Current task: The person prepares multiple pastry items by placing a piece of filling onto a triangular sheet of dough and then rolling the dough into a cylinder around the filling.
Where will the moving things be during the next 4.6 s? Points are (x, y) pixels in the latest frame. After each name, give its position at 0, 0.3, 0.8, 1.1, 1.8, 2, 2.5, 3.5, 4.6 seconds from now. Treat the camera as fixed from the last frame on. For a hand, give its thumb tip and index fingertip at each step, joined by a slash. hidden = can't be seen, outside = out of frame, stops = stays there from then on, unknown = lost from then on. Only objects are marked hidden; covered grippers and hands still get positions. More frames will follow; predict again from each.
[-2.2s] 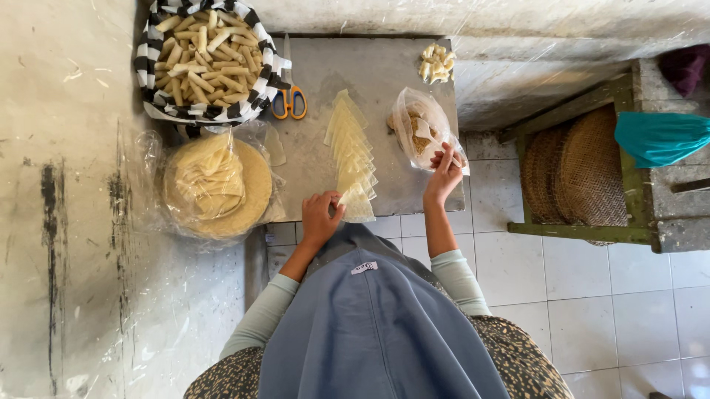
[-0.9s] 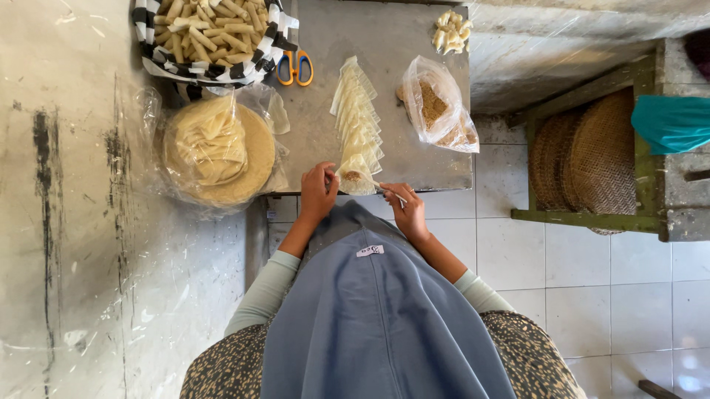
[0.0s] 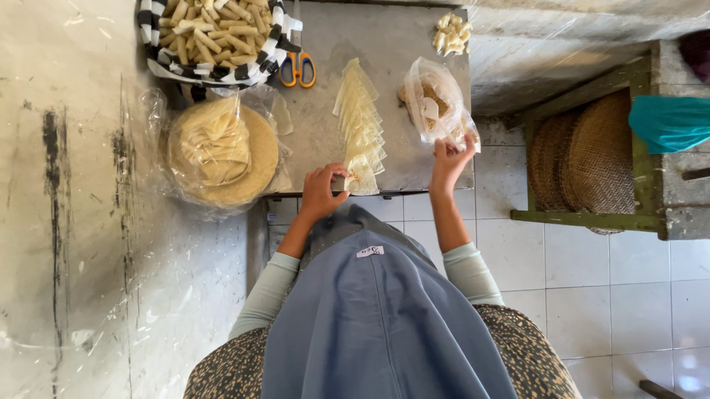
triangular pastry wrapper: (361, 180) (363, 178) (361, 174) (359, 174) (355, 167) (353, 165) (354, 165) (357, 172) (374, 166)
left hand: (347, 194)/(343, 171) (344, 194)/(349, 178) (349, 191)/(352, 182) (349, 185)/(351, 179) (351, 176)/(350, 171) (350, 175)/(348, 170) (350, 172)/(347, 169) (354, 176)/(349, 174) (351, 169)/(336, 160)
right hand: (439, 139)/(464, 134) (375, 181)/(389, 174) (365, 187)/(374, 163) (356, 193)/(366, 164) (364, 175)/(362, 157) (361, 175)/(363, 156) (362, 175)/(360, 169) (363, 177)/(363, 175) (375, 169)/(375, 164)

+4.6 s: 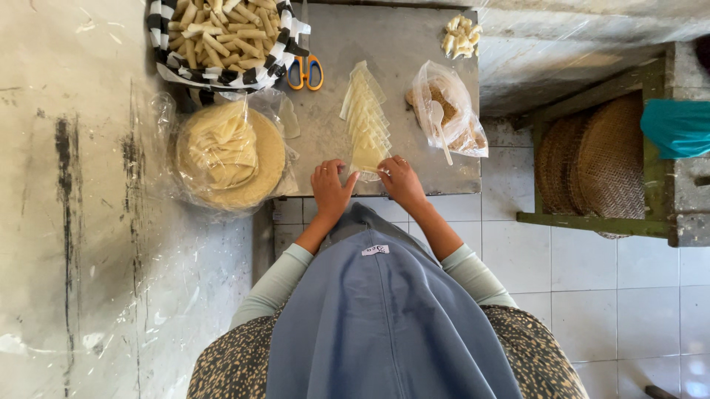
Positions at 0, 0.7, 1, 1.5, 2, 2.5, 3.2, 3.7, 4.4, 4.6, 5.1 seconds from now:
thin dough scrap: (288, 120) (288, 120) (288, 120) (295, 115) (357, 175) (366, 165) (336, 161) (320, 150) (297, 133) (291, 128) (291, 128)
small torn dough piece: hidden hidden hidden hidden hidden hidden (393, 164) (375, 156) hidden hidden hidden
left hand: (358, 173)/(343, 164) (362, 173)/(346, 164) (349, 164)/(339, 153) (301, 134)/(299, 132) (347, 166)/(350, 166) (365, 171)/(367, 167) (342, 160)/(343, 160) (295, 128)/(266, 113) (361, 174)/(358, 161) (366, 182)/(364, 170) (363, 181)/(360, 171)
right hand: (381, 173)/(382, 168) (427, 115)/(432, 102) (432, 162)/(435, 155) (419, 165)/(421, 158) (370, 172)/(364, 158) (374, 170)/(370, 164) (390, 166)/(383, 163) (380, 164)/(379, 152) (395, 173)/(409, 168) (428, 170)/(454, 162) (453, 140)/(447, 136)

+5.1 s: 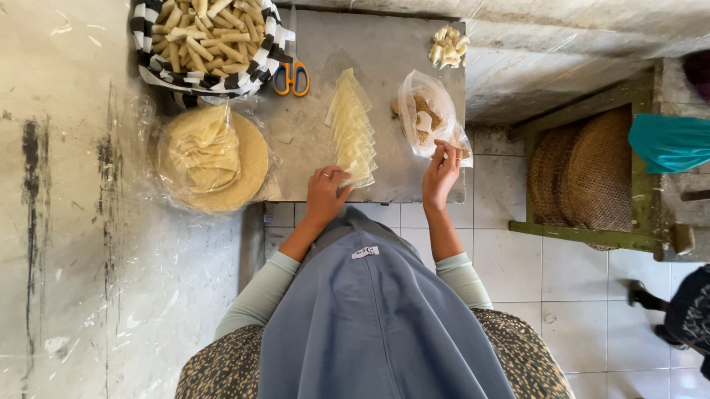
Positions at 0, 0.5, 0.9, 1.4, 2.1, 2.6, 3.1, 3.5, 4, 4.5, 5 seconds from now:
white plastic spoon: (430, 135) (441, 134) (415, 158) (375, 179) (377, 180) (436, 137) (435, 130) stops
triangular pastry wrapper: (358, 175) (358, 175) (358, 175) (358, 175) (358, 175) (358, 175) (358, 175) (353, 170) (352, 163) (353, 157) (350, 165)
left hand: (351, 186)/(348, 176) (334, 176)/(326, 167) (339, 179)/(329, 170) (337, 178)/(330, 172) (334, 178)/(330, 174) (340, 180)/(332, 175) (340, 181)/(329, 168) (340, 185)/(335, 163) (343, 176)/(344, 169) (346, 162)/(343, 159) (347, 169)/(342, 164)
right hand: (440, 147)/(435, 143) (460, 149)/(449, 143) (447, 175)/(435, 169) (397, 190)/(390, 185) (404, 198)/(392, 189) (450, 154)/(466, 138) (386, 185)/(390, 181) (363, 178)/(371, 170) (361, 176)/(367, 151) (354, 163)/(361, 143) (357, 170)/(358, 163)

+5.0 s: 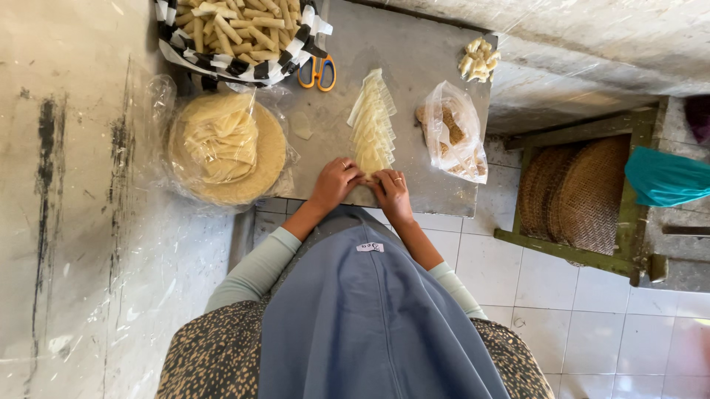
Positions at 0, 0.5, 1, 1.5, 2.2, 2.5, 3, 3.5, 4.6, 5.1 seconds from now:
white plastic spoon: (454, 149) (454, 149) (454, 149) (454, 149) (454, 151) (454, 145) (459, 151) (453, 161) (438, 167) (466, 153)
triangular pastry wrapper: (367, 177) (366, 172) (364, 178) (379, 161) (367, 151) (346, 100) hidden hidden hidden hidden
left hand: (364, 181)/(359, 175) (363, 170)/(359, 166) (362, 179)/(357, 175) (352, 165)/(344, 153) (370, 156)/(373, 151) (335, 108)/(333, 103) (319, 113)/(319, 97) (370, 193)/(369, 173) (356, 176)/(346, 167) (352, 176)/(347, 167)
right hand: (373, 182)/(376, 176) (373, 173)/(375, 170) (372, 178)/(374, 176) (380, 173)/(375, 148) (466, 166)/(476, 158) (473, 159)/(467, 153) (488, 171)/(477, 165) (487, 183)/(477, 177) (459, 187)/(449, 183) (489, 177)/(481, 169)

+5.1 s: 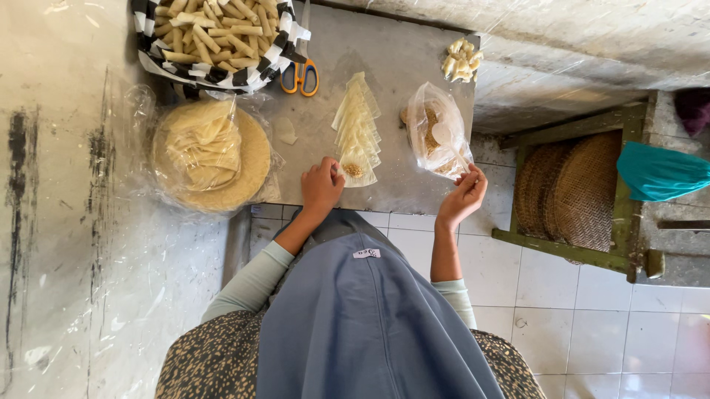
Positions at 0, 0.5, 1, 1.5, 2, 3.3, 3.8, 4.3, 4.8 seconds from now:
thin dough scrap: (285, 131) (285, 131) (285, 131) (285, 131) (292, 129) (350, 166) hidden hidden hidden
left hand: (342, 177)/(336, 168) (341, 182)/(336, 164) (346, 196)/(343, 170) (345, 193)/(345, 178) (343, 189)/(335, 166) (341, 179)/(334, 169) stops
right hand: (476, 173)/(468, 165) (434, 175)/(453, 182) (365, 180)/(373, 171) (366, 175)/(376, 162) (289, 133)/(296, 126) (363, 172)/(374, 165) (360, 177)/(375, 164) (352, 172)/(369, 157) (351, 173)/(367, 157)

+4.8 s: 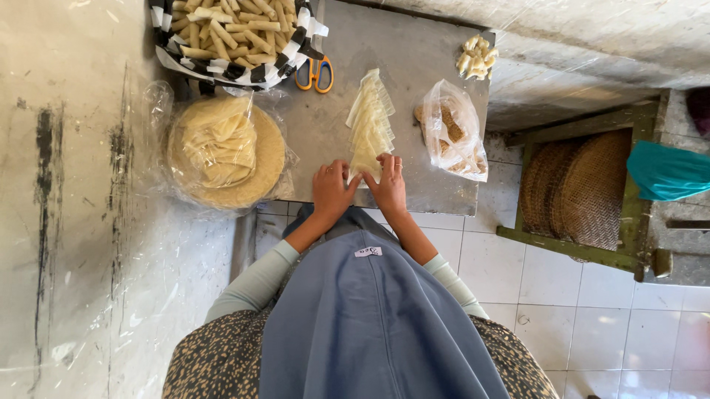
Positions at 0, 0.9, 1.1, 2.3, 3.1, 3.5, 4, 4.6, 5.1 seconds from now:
triangular pastry wrapper: (363, 171) (367, 172) (367, 172) (366, 169) (363, 168) (364, 163) (364, 162) (377, 157) (373, 142)
left hand: (358, 177)/(347, 171) (356, 191)/(361, 173) (358, 187)/(362, 175) (361, 173)/(357, 170) (359, 167)/(353, 164) (360, 162)/(354, 160) (360, 162)/(355, 159) (352, 155)/(343, 147) (355, 162)/(347, 152)
right hand: (363, 172)/(380, 157) (368, 172)/(383, 156) (376, 173)/(385, 157) (366, 173)/(372, 166) (371, 170)/(373, 165) (371, 164)/(374, 159) (370, 164)/(370, 160) (381, 178)/(373, 153) (376, 156)/(376, 136)

